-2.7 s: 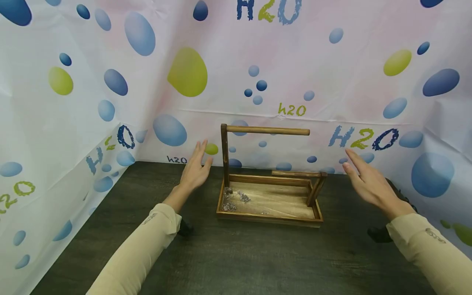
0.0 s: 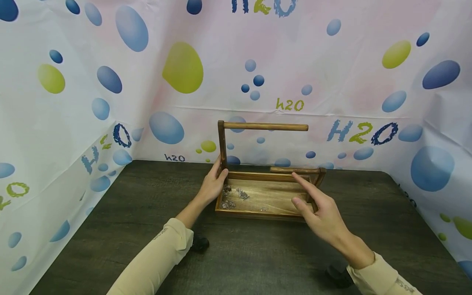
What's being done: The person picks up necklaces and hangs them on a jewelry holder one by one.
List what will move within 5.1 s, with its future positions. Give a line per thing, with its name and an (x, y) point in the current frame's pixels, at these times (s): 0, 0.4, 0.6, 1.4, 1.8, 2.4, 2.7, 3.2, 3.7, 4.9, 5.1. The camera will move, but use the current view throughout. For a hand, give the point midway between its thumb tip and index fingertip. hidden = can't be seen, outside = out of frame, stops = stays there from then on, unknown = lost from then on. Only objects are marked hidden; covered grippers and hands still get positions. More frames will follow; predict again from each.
right hand: (294, 188) (284, 198) (280, 204) (274, 206) (272, 206) (271, 206) (271, 206) (270, 208) stops

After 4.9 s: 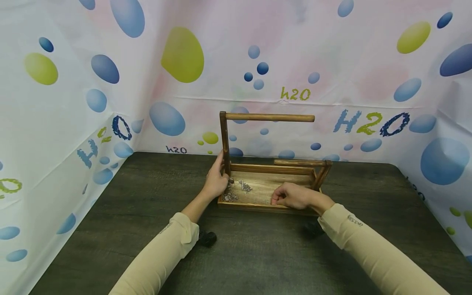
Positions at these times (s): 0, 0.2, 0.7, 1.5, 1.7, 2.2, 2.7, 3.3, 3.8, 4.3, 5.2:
thin silver chain necklace: (267, 202) (267, 202) (268, 202) (269, 202) (269, 202) (270, 201) (269, 200) (261, 196) (256, 192) (253, 188) (245, 178)
right hand: (274, 205) (274, 205) (275, 205) (275, 205) (275, 205) (276, 205) (274, 203) (264, 195) (256, 189) (254, 180) (249, 159)

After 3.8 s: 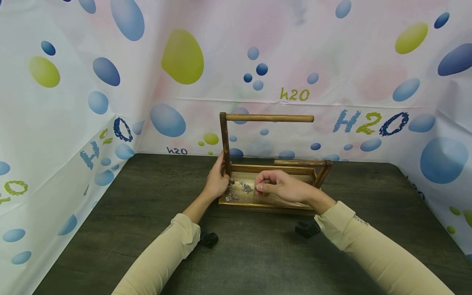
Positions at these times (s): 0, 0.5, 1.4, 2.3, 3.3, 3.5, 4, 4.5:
thin silver chain necklace: (256, 192) (253, 188) (245, 178) (251, 164) (260, 154) (262, 153) (261, 158) (273, 151)
right hand: (256, 189) (254, 180) (249, 160) (251, 144) (265, 132) (268, 130) (267, 130) (274, 123)

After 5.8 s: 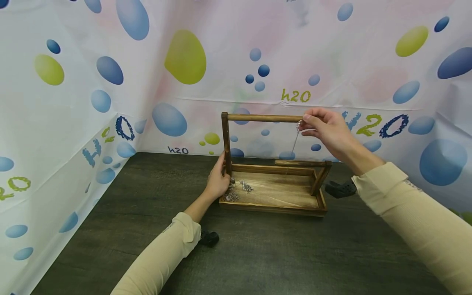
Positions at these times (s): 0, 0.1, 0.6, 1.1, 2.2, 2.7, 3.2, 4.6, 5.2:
thin silver chain necklace: (294, 146) (297, 146) (308, 146) (318, 145) (318, 138) (319, 137) (313, 138) (305, 141) (304, 142)
right hand: (302, 117) (304, 118) (315, 118) (321, 117) (336, 109) (336, 108) (333, 108) (326, 112) (324, 117)

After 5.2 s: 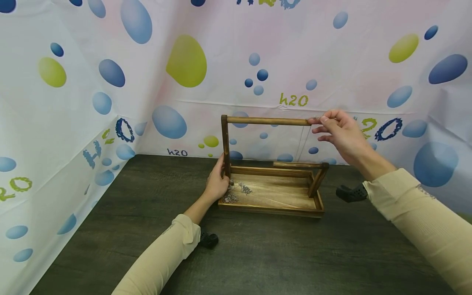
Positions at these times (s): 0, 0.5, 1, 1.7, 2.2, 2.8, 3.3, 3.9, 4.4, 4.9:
thin silver chain necklace: (302, 143) (301, 144) (299, 143) (297, 144) (298, 145) (298, 145) (297, 144) (294, 144) (287, 143) (277, 143)
right hand: (321, 119) (316, 124) (309, 127) (302, 133) (304, 135) (303, 133) (295, 133) (290, 130) (281, 131) (272, 132)

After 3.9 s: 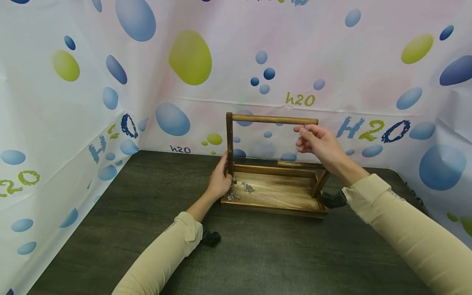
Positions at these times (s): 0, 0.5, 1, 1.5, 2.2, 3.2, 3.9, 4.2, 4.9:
thin silver chain necklace: (300, 143) (293, 143) (283, 143) (274, 142) (266, 144) (250, 141) (244, 141) stops
right hand: (296, 130) (287, 130) (278, 132) (269, 133) (253, 132) (232, 139) (230, 142) (236, 144) (240, 156)

